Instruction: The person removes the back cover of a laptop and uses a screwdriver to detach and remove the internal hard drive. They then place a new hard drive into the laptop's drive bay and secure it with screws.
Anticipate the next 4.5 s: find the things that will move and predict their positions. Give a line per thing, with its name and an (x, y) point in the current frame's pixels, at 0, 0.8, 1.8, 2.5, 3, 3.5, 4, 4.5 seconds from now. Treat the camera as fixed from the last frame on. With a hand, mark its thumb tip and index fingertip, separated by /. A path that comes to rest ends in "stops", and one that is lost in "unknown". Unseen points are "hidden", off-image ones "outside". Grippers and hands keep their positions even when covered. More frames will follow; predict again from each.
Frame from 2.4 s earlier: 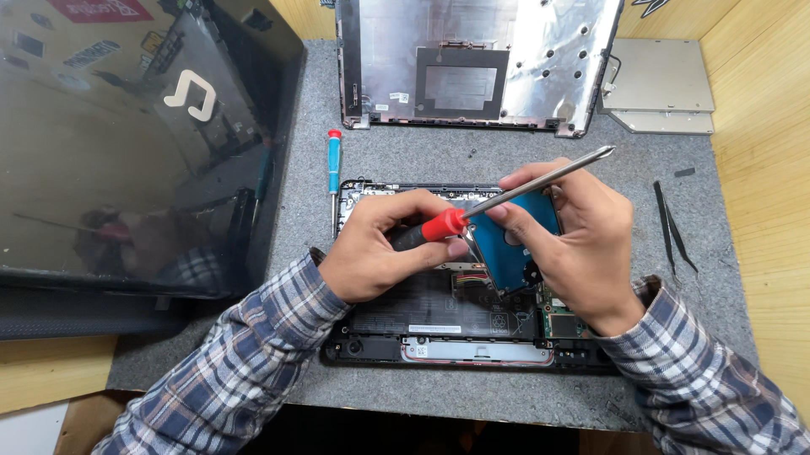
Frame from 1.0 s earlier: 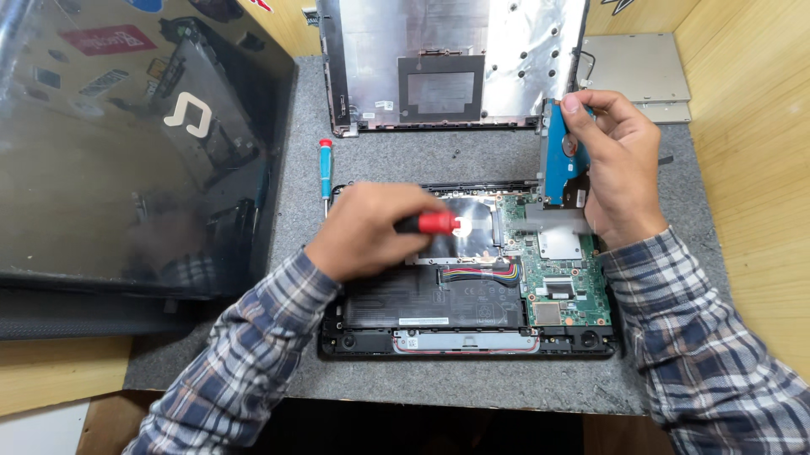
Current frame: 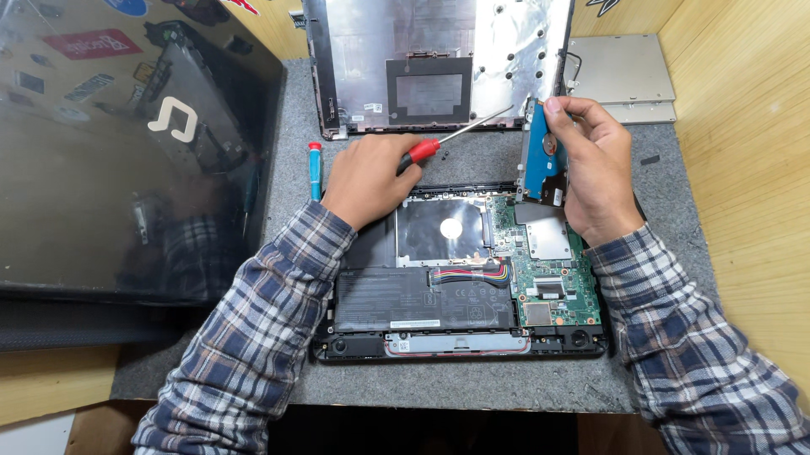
red and black screwdriver: (435, 144) (473, 158) (442, 170) (443, 166) (444, 170) (443, 170) (439, 174) (453, 184)
blue laptop hard drive: (544, 154) (547, 156) (597, 127) (599, 123) (599, 124) (596, 124) (592, 128) (598, 131)
metal hard drive bracket: (525, 150) (525, 147) (573, 123) (575, 119) (574, 119) (572, 120) (566, 127) (575, 130)
left hand: (414, 170)/(425, 145) (485, 191)/(467, 185) (423, 182)/(439, 159) (425, 180)/(442, 153) (425, 181)/(442, 158) (424, 180)/(441, 157) (428, 181)/(434, 172) (441, 194)/(444, 180)
right hand: (549, 104)/(546, 104) (548, 109)/(553, 101) (600, 73)/(611, 68) (606, 68)/(619, 66) (602, 70)/(618, 67) (597, 72)/(616, 66) (595, 80)/(618, 73) (603, 75)/(619, 75)

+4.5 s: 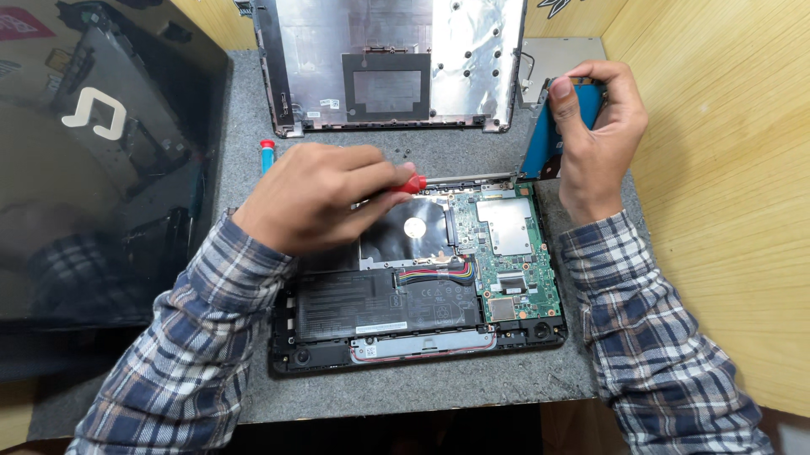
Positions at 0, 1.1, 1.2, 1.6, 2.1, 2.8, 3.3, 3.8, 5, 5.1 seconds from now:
red and black screwdriver: (418, 183) (426, 202) (420, 201) (418, 183) (429, 197) (426, 203) (432, 177) (440, 187) (436, 198) (435, 195)
blue laptop hard drive: (554, 130) (563, 131) (553, 133) (559, 130) (568, 126) (565, 128) (577, 124) (583, 121) (597, 122) (595, 122)
metal hard drive bracket: (533, 129) (542, 129) (532, 132) (538, 128) (548, 121) (546, 127) (557, 121) (563, 117) (576, 119) (574, 120)
left hand: (405, 194)/(409, 179) (421, 209)/(390, 241) (414, 227)/(407, 207) (402, 193)/(397, 179) (408, 213)/(394, 198) (424, 207)/(408, 223) (417, 190)/(408, 175) (419, 206)/(407, 190) (421, 217)/(402, 200) (422, 212)/(404, 198)
right hand: (558, 75)/(572, 76) (577, 71)/(587, 75) (562, 76)/(572, 79) (575, 73)/(586, 75) (588, 65)/(595, 72) (583, 70)/(590, 76) (602, 62)/(609, 69) (612, 57)/(618, 66) (631, 56)/(634, 67) (627, 57)/(631, 68)

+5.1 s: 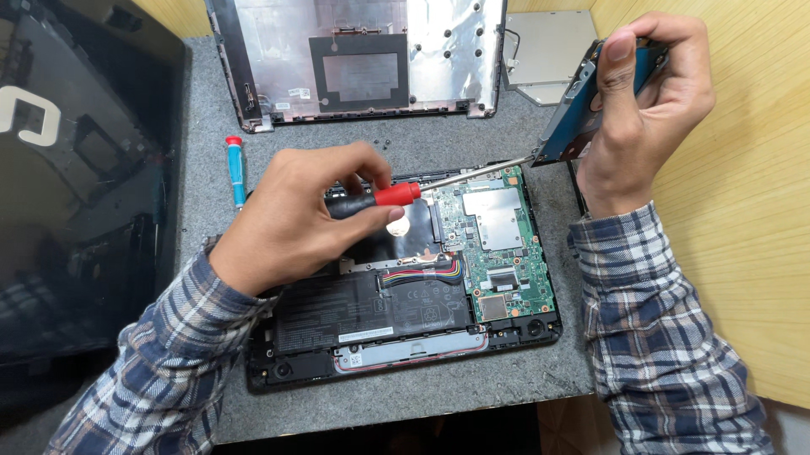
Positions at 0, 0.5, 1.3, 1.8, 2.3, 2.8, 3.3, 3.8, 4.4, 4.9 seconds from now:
red and black screwdriver: (415, 191) (417, 192) (411, 191) (397, 195) (376, 187) (414, 218) (403, 182) (393, 177) (395, 179) (438, 134)
blue laptop hard drive: (587, 104) (579, 105) (572, 107) (546, 115) (547, 112) (470, 166) (473, 163) (484, 153) (525, 122) (544, 105)
metal hard drive bracket: (564, 101) (557, 103) (551, 104) (525, 112) (528, 108) (443, 163) (441, 157) (457, 143) (494, 124) (509, 111)
left hand: (401, 211)/(381, 196) (395, 217)/(377, 196) (404, 191)/(400, 196) (410, 218)/(387, 179) (394, 204)/(362, 206) (445, 239)/(423, 203) (430, 204)/(411, 200) (426, 202)/(424, 199) (398, 191)/(398, 188) (447, 157)/(428, 145)
right hand: (623, 28)/(626, 40) (612, 33)/(620, 39) (600, 35)/(612, 44) (566, 50)/(580, 57) (573, 47)/(584, 54) (473, 113)/(483, 108) (485, 106)/(492, 101) (507, 92)/(506, 91) (552, 62)/(546, 74) (581, 50)/(571, 63)

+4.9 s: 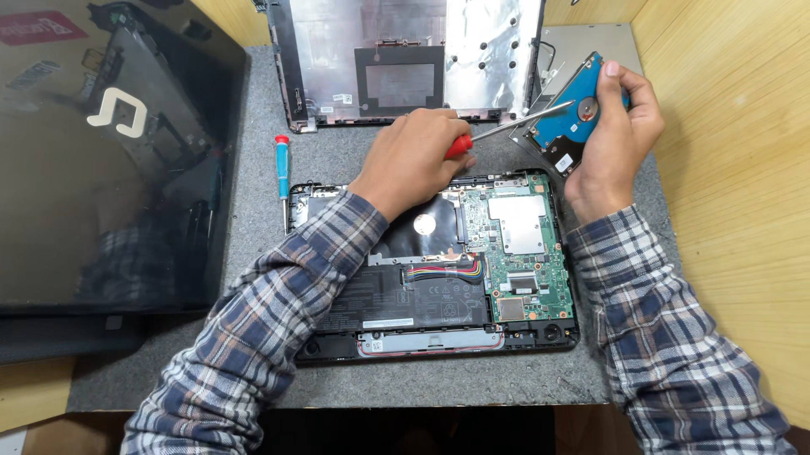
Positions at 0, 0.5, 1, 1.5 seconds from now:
red and black screwdriver: (467, 142) (420, 119) (411, 116) (425, 161)
metal hard drive bracket: (538, 121) (537, 138) (531, 139) (490, 172)
left hand: (474, 163)/(457, 151) (425, 136)/(410, 138) (418, 127)/(398, 136) (461, 191)/(466, 146)
right hand: (611, 64)/(602, 76) (624, 60)/(612, 72) (615, 56)/(605, 74) (601, 73)/(572, 70)

